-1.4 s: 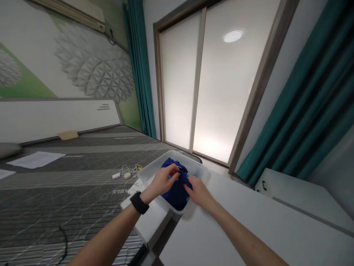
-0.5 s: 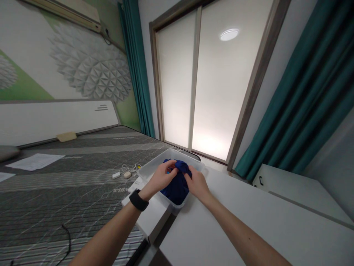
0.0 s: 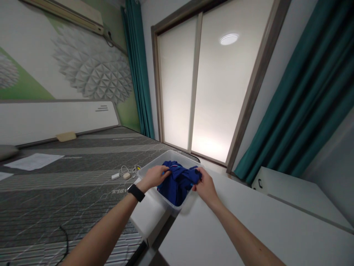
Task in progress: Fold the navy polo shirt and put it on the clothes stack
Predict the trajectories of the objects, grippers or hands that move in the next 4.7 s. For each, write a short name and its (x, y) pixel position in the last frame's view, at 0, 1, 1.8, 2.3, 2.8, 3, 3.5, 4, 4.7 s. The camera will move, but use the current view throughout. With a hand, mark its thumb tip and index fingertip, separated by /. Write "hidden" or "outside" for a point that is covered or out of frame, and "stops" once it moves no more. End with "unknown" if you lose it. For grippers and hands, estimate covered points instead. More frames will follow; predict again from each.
navy polo shirt: (178, 183) (179, 187) (178, 187) (185, 180) (185, 182) (190, 185) (191, 170) (203, 185) (193, 181)
left hand: (170, 172)/(168, 176) (172, 185)/(175, 183) (184, 165)/(187, 163) (172, 166)/(172, 168) (193, 157)/(196, 159) (193, 176)/(192, 157) (186, 153)/(191, 150) (191, 170)/(193, 161) (197, 148)/(199, 156)
right hand: (194, 177)/(191, 173) (199, 196)/(191, 196) (184, 172)/(186, 165) (202, 164)/(201, 166) (195, 174)/(194, 156) (203, 171)/(198, 163) (214, 170)/(211, 167) (221, 174)/(219, 166) (202, 177)/(209, 156)

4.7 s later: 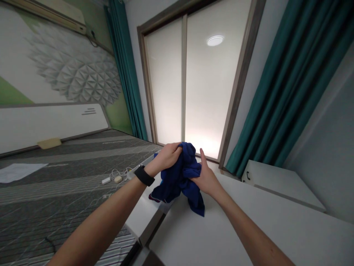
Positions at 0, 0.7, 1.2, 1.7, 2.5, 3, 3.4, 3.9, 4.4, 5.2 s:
navy polo shirt: (179, 178) (191, 187) (202, 203) (223, 205) (222, 206) (228, 212) (237, 223) (249, 234) (269, 255) (266, 253)
left hand: (182, 147)/(184, 153) (177, 144)/(179, 150) (203, 165)/(209, 167) (219, 203)/(219, 198) (245, 209)/(245, 196) (242, 215)/(238, 218) (246, 232)/(246, 210) (225, 194)/(228, 194) (238, 186)/(238, 191) (238, 205)/(240, 204)
right hand: (188, 174)/(195, 153) (225, 178)/(219, 167) (212, 189)/(210, 170) (260, 192)/(253, 183) (293, 248)/(273, 223) (297, 248)/(279, 216) (289, 230)/(280, 228) (297, 235)/(296, 223) (351, 248)/(341, 244) (322, 237)/(319, 234)

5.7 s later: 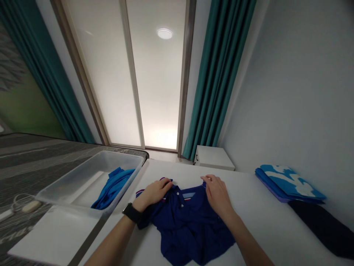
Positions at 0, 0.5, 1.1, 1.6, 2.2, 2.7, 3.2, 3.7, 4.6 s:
navy polo shirt: (190, 222) (191, 221) (188, 218) (187, 217) (186, 217) (185, 216) (185, 218) (186, 219) (187, 220)
left hand: (172, 183)/(173, 184) (183, 207)/(184, 204) (176, 195)/(182, 196) (179, 197)/(185, 196) (186, 202)/(182, 202) (186, 198)/(184, 200) (189, 195)/(186, 198) (187, 198)/(187, 200) (190, 200)/(190, 198)
right hand: (208, 186)/(199, 180) (202, 194)/(197, 194) (204, 191)/(199, 186) (196, 197)/(189, 196) (196, 193)/(194, 186) (193, 199)/(189, 194) (193, 198)/(188, 196) (194, 198)/(191, 200) (193, 199)/(196, 198)

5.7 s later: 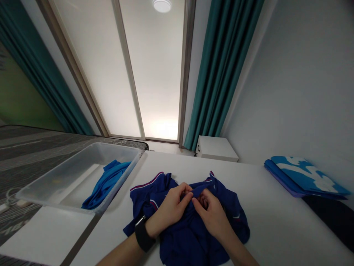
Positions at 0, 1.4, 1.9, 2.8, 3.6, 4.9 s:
left hand: (193, 193)/(194, 197) (193, 196)/(193, 200) (191, 197)/(191, 200) (193, 197)/(192, 201) (192, 198)/(193, 200) (193, 193)/(186, 202)

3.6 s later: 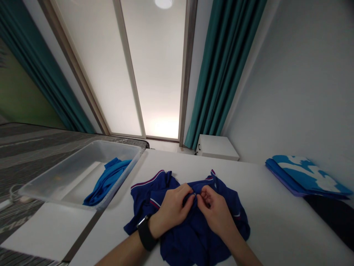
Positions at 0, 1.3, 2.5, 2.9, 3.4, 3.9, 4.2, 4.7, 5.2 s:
left hand: (192, 196)/(193, 198) (193, 191)/(186, 200) (190, 190)/(190, 197) (191, 189)/(190, 196) (193, 192)/(194, 199) (195, 191)/(195, 199) (193, 190)/(193, 197) (194, 191)/(195, 199) (196, 193)/(195, 201)
right hand: (197, 196)/(200, 202) (196, 198)/(194, 198) (195, 197)/(191, 199) (195, 193)/(194, 196) (197, 193)/(190, 193) (197, 195)/(191, 197) (197, 195)/(192, 199) (197, 197)/(190, 197) (197, 197)/(190, 201)

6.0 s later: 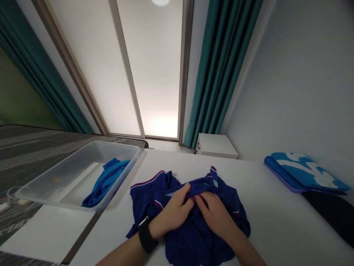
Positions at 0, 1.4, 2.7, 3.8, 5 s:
left hand: (193, 198)/(199, 195) (192, 198)/(191, 199) (194, 211)/(187, 206) (194, 201)/(195, 208) (193, 197)/(193, 202)
right hand: (195, 194)/(188, 195) (194, 195)/(186, 197) (194, 206)/(198, 217) (195, 206)/(201, 216) (194, 201)/(202, 211)

